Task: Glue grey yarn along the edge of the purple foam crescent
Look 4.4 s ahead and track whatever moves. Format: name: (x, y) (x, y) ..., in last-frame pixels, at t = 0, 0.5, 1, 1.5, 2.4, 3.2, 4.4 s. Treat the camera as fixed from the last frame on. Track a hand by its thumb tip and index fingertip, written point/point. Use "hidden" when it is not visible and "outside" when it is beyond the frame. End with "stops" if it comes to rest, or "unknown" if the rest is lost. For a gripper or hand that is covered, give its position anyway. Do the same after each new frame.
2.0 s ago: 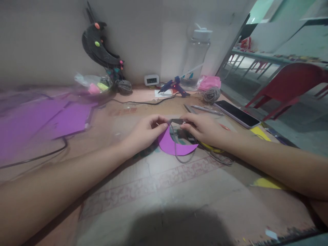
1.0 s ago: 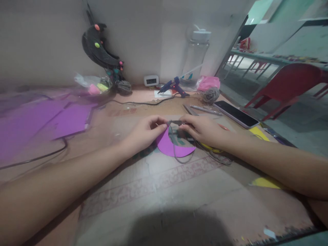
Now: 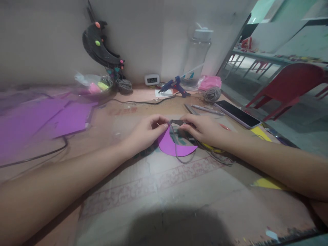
purple foam crescent: (171, 148) (171, 148) (172, 148) (172, 149) (172, 147) (175, 145) (183, 138)
grey yarn strand: (176, 154) (177, 154) (177, 153) (176, 154) (177, 153) (178, 152) (194, 153)
right hand: (181, 127)/(180, 126) (182, 125)/(182, 125) (181, 127)/(180, 124) (181, 127)/(180, 126) (182, 125)/(180, 121) (182, 122)/(178, 122) (180, 127)/(172, 118)

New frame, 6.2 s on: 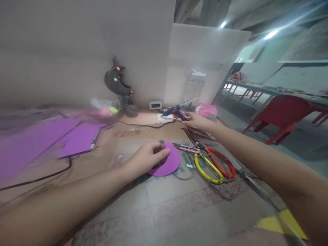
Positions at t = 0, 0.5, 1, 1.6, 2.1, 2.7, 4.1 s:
blue hot glue gun: (174, 111) (176, 109) (201, 117) (197, 144) stops
left hand: (172, 149)/(167, 156) (170, 149)/(167, 156) (170, 150)/(164, 159) (169, 152)/(162, 161) (168, 152)/(162, 161) stops
right hand: (182, 122)/(182, 115) (176, 117)/(177, 114) (192, 127)/(189, 126) (188, 150)/(188, 152) (187, 152)/(190, 152) (187, 152)/(194, 152) (186, 148)/(190, 148)

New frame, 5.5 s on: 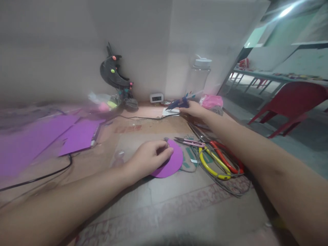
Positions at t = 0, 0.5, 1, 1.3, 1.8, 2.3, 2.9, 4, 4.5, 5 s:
purple foam crescent: (174, 163) (175, 164) (174, 163) (174, 157) (175, 153) (181, 131) (175, 144) (168, 142) (173, 152) (174, 160)
grey yarn strand: (189, 171) (189, 172) (188, 171) (187, 171) (188, 165) (175, 157) (166, 146) (166, 151) (178, 130) (174, 142)
left hand: (173, 150)/(163, 160) (174, 151)/(163, 160) (173, 150)/(164, 159) (171, 143)/(163, 153) (170, 140)/(166, 149) (169, 144)/(177, 142) (169, 141)/(168, 142) (164, 136)/(160, 144) (168, 146)/(166, 152) (173, 149)/(171, 155)
right hand: (178, 111)/(180, 107) (173, 109)/(174, 105) (176, 109)/(179, 108) (181, 113)/(183, 113) (173, 144)/(172, 147) (181, 126)/(181, 129) (176, 135)/(177, 141) (181, 164)/(185, 172) (191, 121)/(187, 118) (172, 145)/(175, 146)

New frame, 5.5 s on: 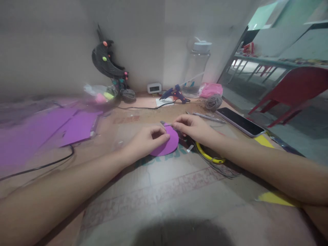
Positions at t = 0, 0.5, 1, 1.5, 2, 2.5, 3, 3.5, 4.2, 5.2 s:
purple foam crescent: (171, 144) (170, 148) (171, 151) (171, 150) (172, 153) (174, 157) (175, 160) (178, 162) (176, 153) (181, 153)
left hand: (169, 135)/(167, 142) (164, 123)/(161, 129) (164, 125)/(161, 133) (161, 125)/(158, 133) (163, 127)/(160, 134) (165, 130)/(162, 136) (168, 132)/(164, 137) (170, 134)/(166, 140) (165, 128)/(161, 133) (167, 129)/(166, 134)
right hand: (171, 126)/(173, 128) (170, 132)/(172, 135) (170, 133)/(172, 137) (173, 128)/(175, 127) (174, 125)/(175, 127) (174, 125)/(177, 128) (173, 125)/(176, 128) (173, 126)/(176, 129) (179, 116)/(177, 116) (176, 128)/(171, 122)

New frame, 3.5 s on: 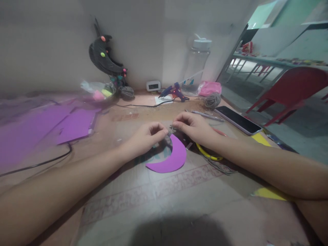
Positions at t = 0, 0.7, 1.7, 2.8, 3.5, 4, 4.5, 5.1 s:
purple foam crescent: (177, 159) (176, 151) (180, 151) (182, 155) (177, 145) (181, 148) (181, 153) (181, 157)
smartphone in a lilac case: (238, 120) (238, 120) (238, 120) (238, 120) (238, 120) (234, 117) (232, 116) (222, 119)
left hand: (169, 132)/(165, 137) (164, 126)/(161, 131) (166, 127)/(166, 132) (170, 131)/(169, 136) (163, 122)/(162, 128) (166, 125)/(163, 131) (169, 130)/(164, 136) (170, 133)/(165, 139)
right hand: (172, 124)/(175, 127) (179, 114)/(176, 114) (175, 125)/(171, 120) (171, 128)/(171, 131) (172, 124)/(176, 131) (193, 115)/(189, 114) (229, 124)/(230, 111) (225, 129)/(222, 111)

